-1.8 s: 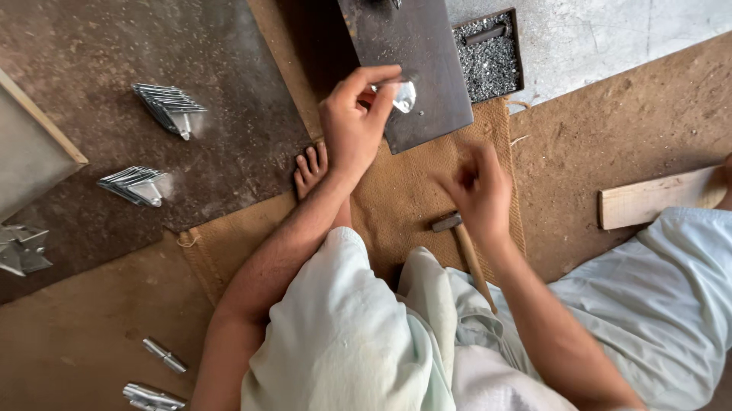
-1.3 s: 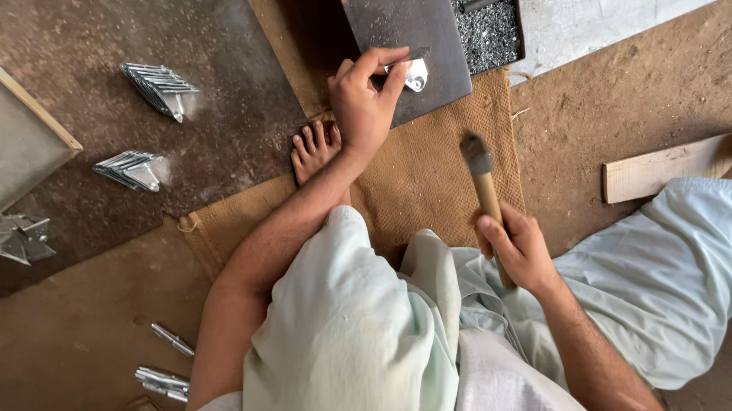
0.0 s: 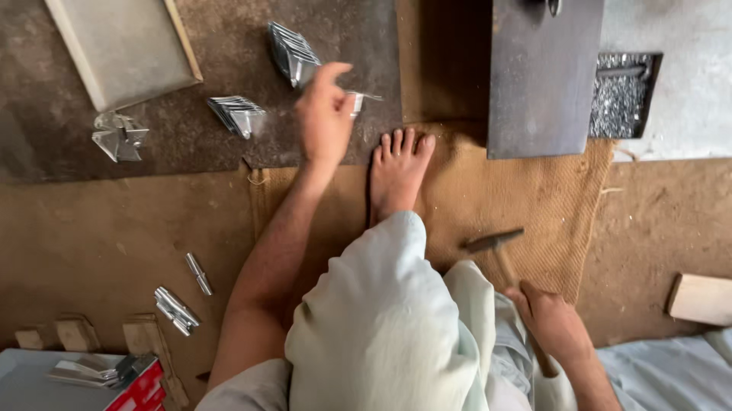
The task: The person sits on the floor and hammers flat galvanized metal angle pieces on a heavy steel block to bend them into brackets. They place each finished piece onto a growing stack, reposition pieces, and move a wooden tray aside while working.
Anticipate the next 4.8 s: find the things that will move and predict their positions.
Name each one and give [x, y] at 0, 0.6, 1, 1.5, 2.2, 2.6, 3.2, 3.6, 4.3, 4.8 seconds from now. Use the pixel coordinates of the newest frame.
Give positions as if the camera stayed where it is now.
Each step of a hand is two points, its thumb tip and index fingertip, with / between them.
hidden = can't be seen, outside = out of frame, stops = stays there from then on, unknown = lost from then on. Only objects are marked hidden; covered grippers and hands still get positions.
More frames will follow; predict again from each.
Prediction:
wooden-handled hammer: [508, 272] [495, 280] stops
galvanized angle bracket: [357, 103] [301, 73] stops
galvanized angle bracket: hidden hidden hidden [541, 10] [544, 3] [535, 42] [533, 112] [515, 147] [509, 145] [509, 161]
left hand: [357, 94]/[346, 69] [375, 67]/[354, 48] outside [556, 44]/outside outside [494, 42]/[493, 34] [503, 88]/[508, 80] [515, 164]/[519, 118] [519, 191]/[527, 117] [501, 195]/[513, 136]
right hand: [521, 282]/[524, 290] [529, 210]/[529, 202] [525, 125]/[538, 118] [523, 140]/[545, 119] [553, 209]/[553, 200] [558, 160]/[556, 154] [547, 131]/[550, 102] [540, 159]/[529, 143] [530, 164]/[529, 151] [516, 183]/[516, 167]

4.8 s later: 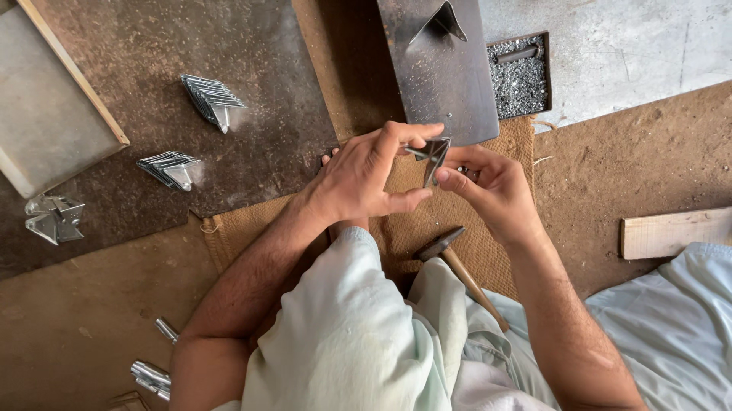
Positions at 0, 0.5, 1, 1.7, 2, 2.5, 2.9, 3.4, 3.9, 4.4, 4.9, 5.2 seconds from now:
wooden-handled hammer: [459, 268] [459, 268] [455, 267] [506, 180] [513, 170] [504, 194] [483, 278] [483, 278] [481, 269] [510, 196] [526, 180] [494, 195]
galvanized angle bracket: [430, 158] [411, 91] [423, 96] [443, 105] [443, 107] [445, 120] [446, 120] [403, 101] [446, 108] [446, 118] [447, 115] [427, 115]
left hand: [428, 191]/[422, 135] [410, 124]/[405, 122] [414, 92]/[409, 84] [431, 101]/[441, 83] [434, 103]/[443, 84] [435, 113]/[448, 100] [444, 116]/[457, 71] [389, 93]/[387, 66] [432, 106]/[432, 96] [435, 108]/[439, 101] [439, 107]/[443, 98] [406, 113]/[417, 102]
right hand: [443, 176]/[441, 160] [450, 59]/[461, 62] [469, 281]/[482, 264] [503, 218]/[512, 230] [512, 207]/[529, 216] [496, 232]/[508, 238] [502, 257]/[496, 257] [456, 145]/[464, 137] [474, 289]/[489, 288] [498, 220]/[502, 226] [503, 225]/[515, 230] [487, 219]/[495, 227]

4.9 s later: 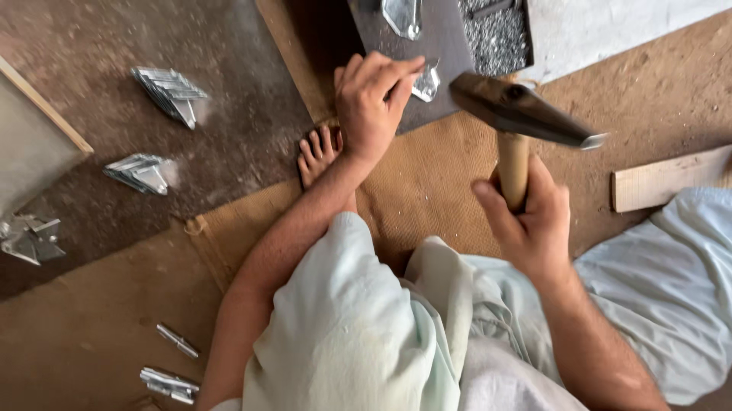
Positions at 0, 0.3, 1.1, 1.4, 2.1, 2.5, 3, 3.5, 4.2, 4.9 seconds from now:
wooden-handled hammer: [515, 143] [483, 161] [432, 236] [432, 236] [432, 236] [432, 236] [432, 236] [432, 236] [468, 212] [466, 161]
galvanized angle bracket: [426, 81] [404, 84] hidden hidden hidden hidden hidden hidden hidden hidden
galvanized angle bracket: [401, 16] [401, 16] [401, 16] [401, 16] [401, 16] [401, 16] [401, 16] [401, 16] [387, 31] [400, 76]
stack of nested metal brackets: [170, 94] [170, 94] [168, 92] [171, 80] [68, 289] [116, 343] [124, 342] [132, 341] stops
left hand: [417, 74]/[419, 63] [383, 84]/[393, 70] [193, 99]/[106, 50] [176, 84]/[144, 40] [87, 266]/[40, 271] [137, 321]/[96, 333] [135, 317]/[52, 349] [363, 37]/[335, 20] [383, 28]/[369, 23] [386, 73]/[390, 56]
right hand: [495, 192]/[507, 196] [477, 187]/[487, 194] [465, 172]/[459, 164] [451, 186]/[448, 178] [333, 120]/[318, 130] [350, 119]/[330, 123] [412, 132]/[419, 129] [411, 131]/[430, 98] [471, 248]/[471, 247] [474, 209]/[473, 215]

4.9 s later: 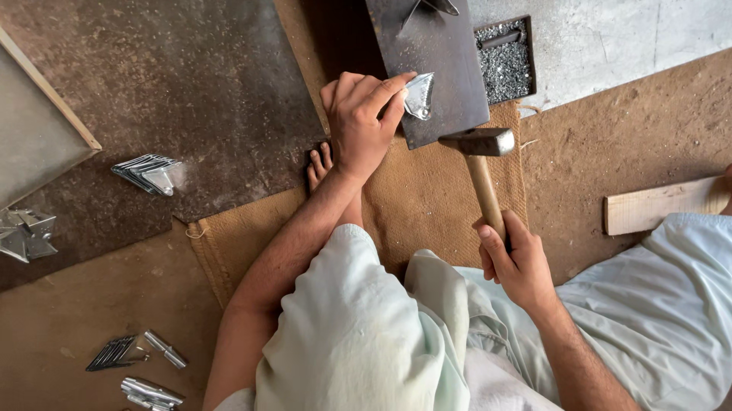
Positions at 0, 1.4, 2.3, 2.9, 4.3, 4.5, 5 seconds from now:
wooden-handled hammer: [483, 180] [470, 263] [470, 263] [494, 161] [536, 160] [629, 239] [467, 243]
galvanized angle bracket: [419, 95] [450, 116] [434, 86] [436, 93] [437, 96] [437, 95] [278, 160]
left hand: [405, 91]/[410, 76] [447, 90]/[462, 77] [421, 78]/[423, 64] [423, 83]/[437, 69] [428, 80]/[438, 67] [424, 85]/[435, 72] [272, 153]/[257, 132]
right hand: [484, 229]/[482, 235] [486, 239]/[475, 243] [455, 204]/[480, 172] [496, 201]/[493, 218] [516, 188]/[525, 200] [551, 216]/[545, 216] [488, 243]/[490, 250]

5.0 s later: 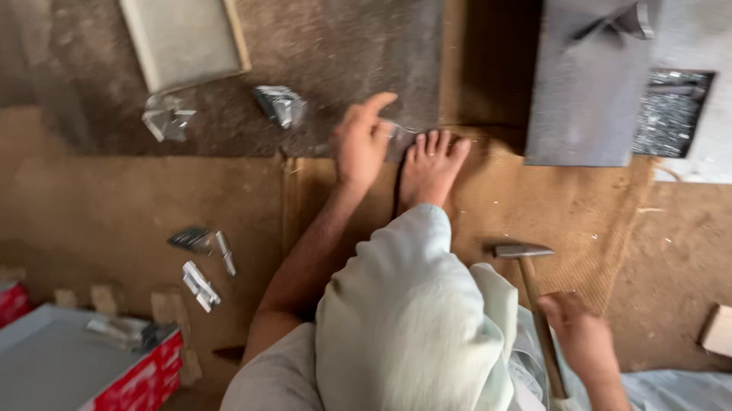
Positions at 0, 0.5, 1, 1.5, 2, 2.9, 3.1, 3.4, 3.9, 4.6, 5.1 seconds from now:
wooden-handled hammer: [532, 285] [522, 289] [522, 289] [527, 286] [617, 219] [594, 202] [542, 274] [523, 261] [523, 261] [523, 261] [540, 273]
galvanized angle bracket: [397, 131] [292, 108] [301, 112] stops
galvanized angle bracket: [620, 23] [620, 23] [620, 23] [587, 49] [582, 120] [589, 124] [579, 122] [526, 120] [526, 79] [579, 96] [582, 123]
left hand: [388, 125]/[385, 101] [298, 104]/[248, 85] [595, 50]/[586, 25] [588, 33]/[602, 20] [581, 108]/[593, 97] [582, 115]/[606, 102] [577, 113]/[580, 100] [527, 107]/[528, 92] [515, 69]/[507, 67] [572, 86]/[574, 74] [575, 110]/[583, 101]
right hand: [556, 295]/[553, 303] [551, 233]/[548, 230] [565, 151]/[589, 137] [513, 306]/[525, 300] [601, 271]/[583, 283] [581, 240]/[588, 254] [551, 296]/[546, 305] [576, 221]/[577, 211] [572, 131]/[594, 136] [548, 132]/[597, 121] [529, 297]/[543, 292]

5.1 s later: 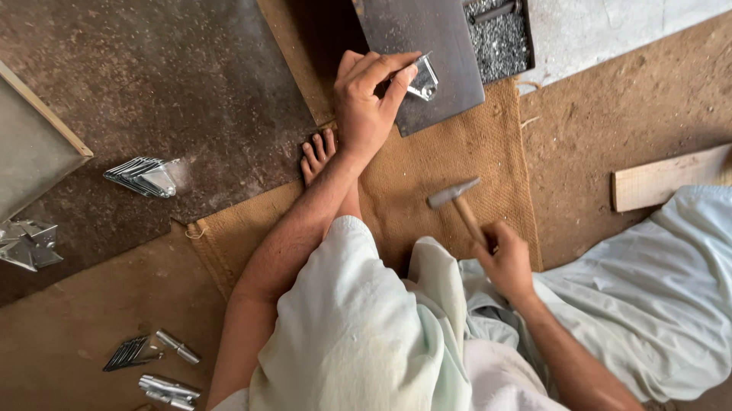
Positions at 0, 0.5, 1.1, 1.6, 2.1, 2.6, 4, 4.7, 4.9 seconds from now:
wooden-handled hammer: [467, 217] [490, 147] [569, 216] [518, 202] [476, 191] [454, 215] [441, 220] [480, 187] [482, 189]
galvanized angle bracket: [422, 78] [424, 85] [426, 79] [299, 159] [208, 190] hidden hidden hidden hidden
stack of nested metal brackets: [142, 176] [142, 176] [142, 176] [142, 176] [142, 176] [137, 167] [190, 156] stops
shallow wooden tray: [30, 143] [30, 143] [30, 143] [30, 143] [30, 143] [30, 143] outside outside outside
left hand: [412, 68]/[414, 57] [418, 74]/[422, 63] [417, 68]/[423, 55] [292, 149]/[267, 129] [205, 189]/[135, 188] [153, 166]/[76, 158] [75, 124]/[37, 130] outside outside
right hand: [468, 242]/[477, 231] [490, 184]/[494, 151] [489, 185]/[490, 204] [373, 123]/[366, 122] [357, 121]/[334, 126] [326, 125]/[299, 125] [310, 129]/[289, 133] [470, 192]/[492, 178] [477, 198]/[495, 184]

